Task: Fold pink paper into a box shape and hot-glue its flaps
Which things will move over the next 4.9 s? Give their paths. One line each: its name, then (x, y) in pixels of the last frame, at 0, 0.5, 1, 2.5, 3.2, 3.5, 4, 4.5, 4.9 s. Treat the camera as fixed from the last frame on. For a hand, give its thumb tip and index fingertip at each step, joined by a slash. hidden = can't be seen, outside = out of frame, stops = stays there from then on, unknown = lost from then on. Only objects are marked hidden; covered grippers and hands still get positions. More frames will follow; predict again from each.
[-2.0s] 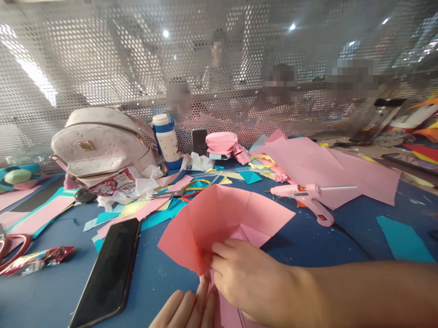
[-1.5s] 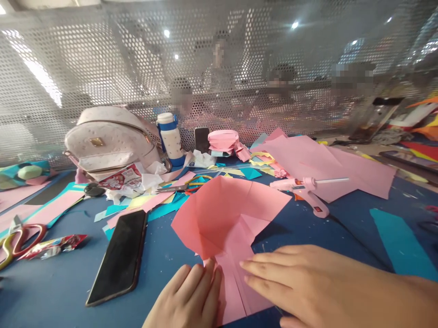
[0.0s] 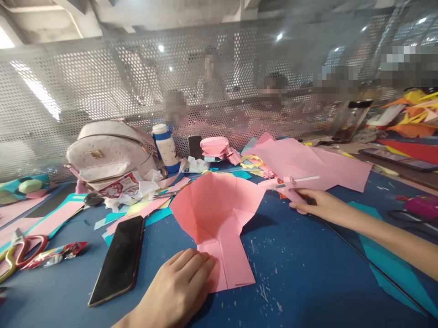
pink hot glue gun: (286, 187) (273, 206) (250, 240) (241, 226) (239, 225) (238, 225) (228, 230) stops
left hand: (211, 277)/(219, 262) (231, 304)/(230, 259) (221, 287)/(220, 287) (219, 283)/(207, 265) (205, 277)/(211, 265) (205, 284)/(222, 265) (185, 271)/(194, 280) (182, 274)/(191, 280) (188, 273)/(193, 282)

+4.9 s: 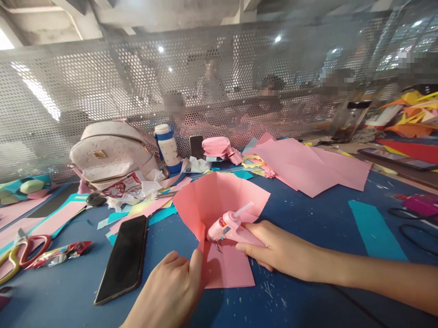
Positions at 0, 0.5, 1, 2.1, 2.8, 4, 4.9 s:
folded pink paper box: (219, 222) (219, 224) (220, 225) (220, 226) (219, 227) (222, 229) (229, 243)
pink hot glue gun: (231, 228) (235, 229) (239, 227) (246, 224) (249, 224) (258, 222) (261, 211)
left hand: (195, 270)/(200, 279) (196, 273)/(201, 276) (201, 272)/(207, 272) (209, 279)/(214, 259) (220, 279)/(226, 254) (163, 217)/(168, 199) (196, 201)/(202, 209)
right hand: (233, 241)/(227, 240) (240, 241)/(229, 241) (242, 240)/(252, 254) (249, 237)/(245, 239) (251, 238)/(243, 229) (268, 238)/(254, 217) (271, 227)/(256, 212)

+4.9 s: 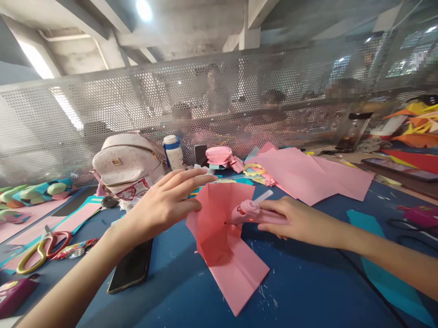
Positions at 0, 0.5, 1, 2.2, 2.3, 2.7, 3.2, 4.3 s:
folded pink paper box: (223, 239) (237, 245) (245, 248) (244, 248) stops
pink hot glue gun: (252, 213) (289, 280) hidden (272, 237) (272, 238) (272, 238) (263, 232) (299, 224)
left hand: (196, 201)/(200, 209) (213, 221)/(228, 200) (217, 238)/(239, 234) (220, 239)/(240, 239) (220, 239)/(241, 238) (220, 239)/(240, 239) (219, 240)/(238, 239) (215, 234)/(237, 232)
right hand: (259, 227)/(249, 215) (296, 288)/(275, 271) unknown

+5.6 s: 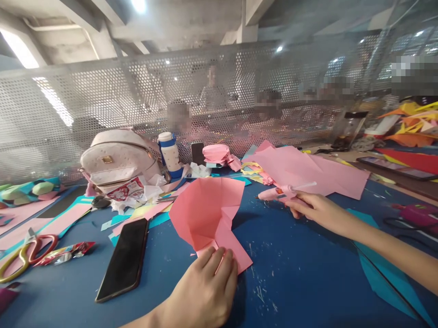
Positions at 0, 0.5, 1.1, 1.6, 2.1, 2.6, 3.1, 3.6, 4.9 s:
left hand: (226, 279)/(237, 260) (223, 280)/(233, 262) (225, 285)/(233, 264) (225, 291)/(231, 267) (222, 291)/(230, 270) (223, 289)/(229, 273) (223, 290)/(229, 274) (223, 290)/(231, 270) (221, 296)/(228, 279)
right hand: (285, 201)/(288, 210) (283, 198)/(286, 211) (292, 266)/(270, 249) (224, 246)/(220, 225) (225, 252)/(218, 231) (224, 255)/(219, 250) (223, 260)/(216, 253) (221, 260)/(213, 252) (209, 263)/(199, 260)

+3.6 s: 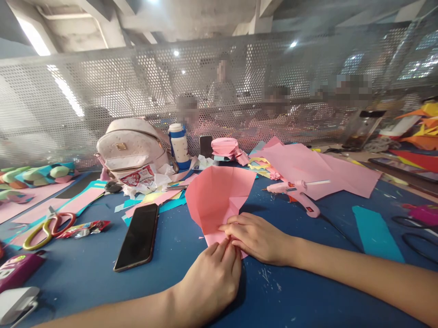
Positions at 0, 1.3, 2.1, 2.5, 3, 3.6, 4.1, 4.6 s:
right hand: (231, 241)/(223, 234) (220, 243)/(210, 240) (221, 244)/(208, 236) (220, 240)/(204, 228) (230, 231)/(218, 222) (247, 230)/(231, 221) (249, 231)/(233, 228) (251, 229)/(231, 223)

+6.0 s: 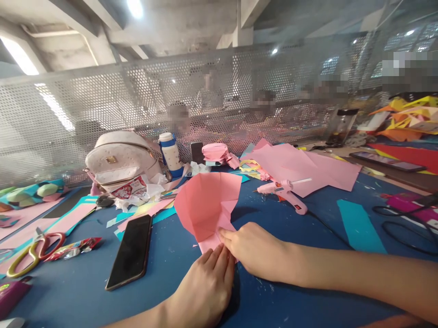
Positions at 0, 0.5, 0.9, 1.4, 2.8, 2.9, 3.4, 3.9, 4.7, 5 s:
left hand: (226, 278)/(236, 253) (225, 277)/(237, 255) (225, 278)/(235, 255) (226, 275)/(235, 253) (226, 279)/(237, 255) (226, 278)/(236, 256) (238, 285)/(243, 274) (233, 288)/(240, 268) stops
right hand: (241, 250)/(231, 248) (234, 235)/(221, 226) (240, 246)/(225, 243) (245, 255)/(221, 240) (236, 228)/(219, 223) (236, 225)/(228, 228) (227, 221)/(225, 225) (237, 232)/(222, 229) (228, 223)/(221, 228) (228, 223)/(221, 227)

